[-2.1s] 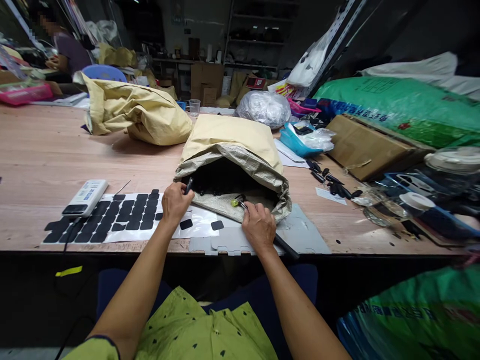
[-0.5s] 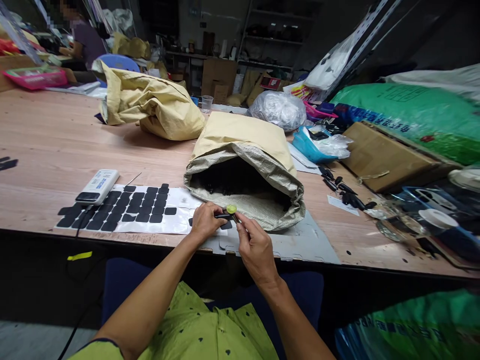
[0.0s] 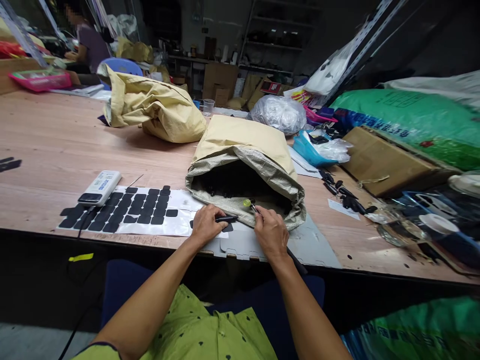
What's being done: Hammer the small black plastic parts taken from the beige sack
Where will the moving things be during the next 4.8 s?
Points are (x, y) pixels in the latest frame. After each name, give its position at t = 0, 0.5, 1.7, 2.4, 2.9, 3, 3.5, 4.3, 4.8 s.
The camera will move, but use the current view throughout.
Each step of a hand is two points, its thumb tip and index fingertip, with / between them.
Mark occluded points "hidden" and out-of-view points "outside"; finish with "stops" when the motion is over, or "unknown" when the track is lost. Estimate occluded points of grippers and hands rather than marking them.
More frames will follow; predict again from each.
small hammer with yellow tip and black handle: (255, 209) (253, 211) (253, 210) (254, 212) (248, 220) (248, 224) (235, 225) (252, 210) (253, 209)
small black plastic part: (227, 219) (242, 289) hidden hidden hidden hidden hidden hidden hidden
small black plastic part: hidden hidden hidden (224, 220) (223, 220) (224, 220) (220, 219) (231, 246) hidden
left hand: (225, 222)/(225, 217) (235, 284)/(239, 279) (215, 179)/(213, 180) (225, 223)/(225, 217) (225, 222)/(227, 217) (225, 222)/(227, 217) (225, 222)/(227, 219) (232, 250)/(237, 246) (212, 292)/(218, 275)
right hand: (258, 214)/(255, 207) (258, 216)/(256, 209) (258, 215)/(255, 208) (257, 216)/(256, 208) (253, 225)/(248, 214) (250, 230)/(245, 218) (240, 231)/(233, 221) (256, 213)/(255, 207) (256, 213)/(255, 207)

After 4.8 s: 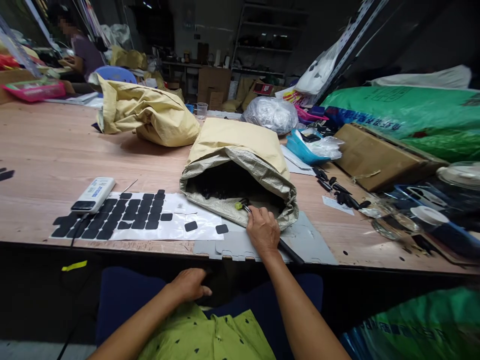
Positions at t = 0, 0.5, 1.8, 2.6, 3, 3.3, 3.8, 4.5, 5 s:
small hammer with yellow tip and black handle: (247, 210) (248, 211) (250, 210) (236, 224) (242, 214) (248, 210) stops
small black plastic part: hidden hidden (219, 223) (219, 222) (218, 222) (219, 221) (214, 283) hidden hidden
left hand: (210, 296)/(215, 278) (211, 180)/(209, 184) (220, 226)/(221, 220) (220, 224)/(221, 220) (220, 225)/(221, 220) (220, 224)/(221, 220) (210, 288)/(215, 282) (211, 193)/(206, 196) (221, 224)/(222, 221)
right hand: (251, 214)/(249, 207) (251, 214)/(249, 208) (254, 214)/(250, 206) (238, 230)/(232, 219) (245, 218)/(240, 209) (252, 214)/(250, 208) stops

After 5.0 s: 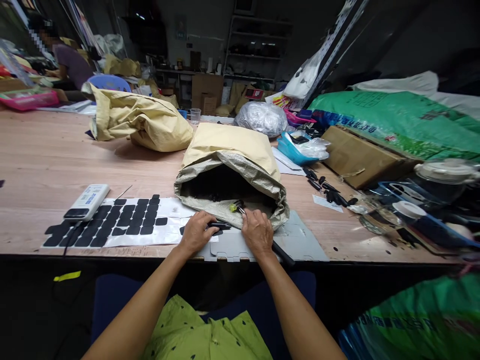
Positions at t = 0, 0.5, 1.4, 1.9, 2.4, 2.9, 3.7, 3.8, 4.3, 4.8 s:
small hammer with yellow tip and black handle: (242, 212) (238, 227) (239, 209) (240, 211) (239, 212) (239, 211) (240, 212) (239, 212) (240, 215) (227, 234)
small black plastic part: (219, 225) (218, 225) (217, 226) (222, 271) hidden hidden hidden hidden hidden hidden
left hand: (216, 227)/(217, 223) (216, 227)/(216, 223) (216, 229)/(216, 224) (216, 273)/(219, 265) (206, 284)/(210, 280) (221, 190)/(212, 191) (211, 229)/(212, 225) stops
right hand: (246, 215)/(245, 211) (240, 232)/(235, 220) (243, 214)/(240, 207) (243, 216)/(242, 210) (243, 216)/(242, 210) (243, 216)/(241, 210) (242, 216)/(242, 210) (242, 216)/(242, 210) (244, 219)/(242, 211) (231, 238)/(227, 226)

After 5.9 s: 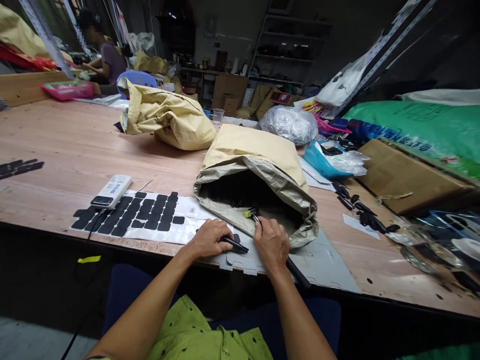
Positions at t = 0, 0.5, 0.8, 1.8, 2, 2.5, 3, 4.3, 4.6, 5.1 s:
small hammer with yellow tip and black handle: (256, 219) (254, 219) (255, 219) (255, 219) (255, 219) (259, 236) (249, 238) (261, 222) stops
small black plastic part: (235, 245) (234, 272) hidden hidden hidden hidden hidden hidden hidden hidden
small black plastic part: hidden hidden hidden hidden (229, 210) (233, 233) (232, 233) hidden hidden hidden
left hand: (231, 244)/(231, 241) (232, 273)/(227, 266) (214, 292)/(218, 288) (213, 194)/(210, 193) (228, 214)/(227, 212) (232, 236)/(233, 232) (233, 236)/(234, 232) (210, 286)/(215, 287) (214, 296)/(217, 289) (230, 282)/(225, 276)
right hand: (258, 223)/(258, 218) (258, 223)/(258, 218) (258, 223)/(258, 219) (258, 223)/(259, 219) (259, 222)/(259, 222) (262, 240)/(257, 230) (249, 245)/(246, 230) (264, 225)/(265, 224) stops

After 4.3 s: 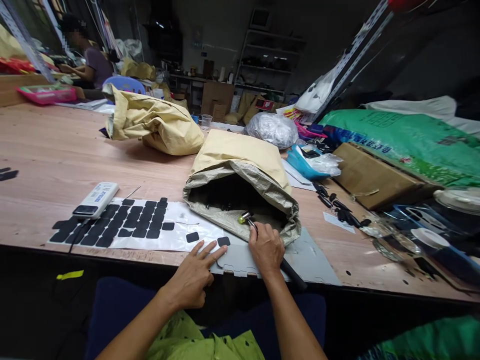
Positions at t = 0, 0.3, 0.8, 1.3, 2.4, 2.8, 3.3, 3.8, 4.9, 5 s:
small hammer with yellow tip and black handle: (251, 224) (251, 224) (250, 224) (250, 224) (271, 238) (252, 267) (244, 267) (259, 243) stops
left hand: (202, 293)/(207, 293) (206, 303)/(209, 296) (222, 287)/(216, 281) (209, 200)/(207, 201) (224, 242)/(224, 239) (223, 241)/(224, 239) (224, 242)/(223, 239) (224, 246)/(223, 241) (221, 204)/(222, 204) (217, 197)/(217, 198)
right hand: (254, 227)/(255, 225) (254, 227)/(255, 225) (254, 227)/(254, 226) (253, 227)/(254, 225) (274, 253)/(273, 242) (255, 284)/(254, 264) (246, 283)/(245, 262) (263, 252)/(262, 241) stops

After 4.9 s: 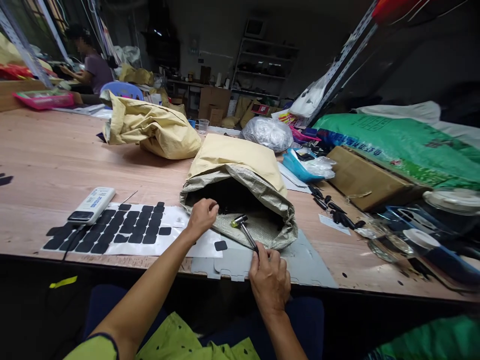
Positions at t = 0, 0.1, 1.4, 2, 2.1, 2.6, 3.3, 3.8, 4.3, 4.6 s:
small hammer with yellow tip and black handle: (253, 243) (253, 244) (251, 262) (239, 266) (233, 268) (258, 244) (251, 247) stops
left hand: (218, 208)/(219, 208) (214, 201)/(214, 202) (217, 241)/(219, 236) (218, 242)/(220, 238) (216, 243)/(218, 229) (217, 242)/(219, 237) (201, 291)/(206, 296) (216, 232)/(219, 229) (214, 204)/(213, 203) (217, 233)/(219, 230)
right hand: (259, 255)/(258, 242) (259, 255)/(259, 242) (255, 275)/(253, 268) (242, 280)/(240, 266) (237, 281)/(235, 268) (261, 254)/(261, 245) (257, 257)/(256, 244) stops

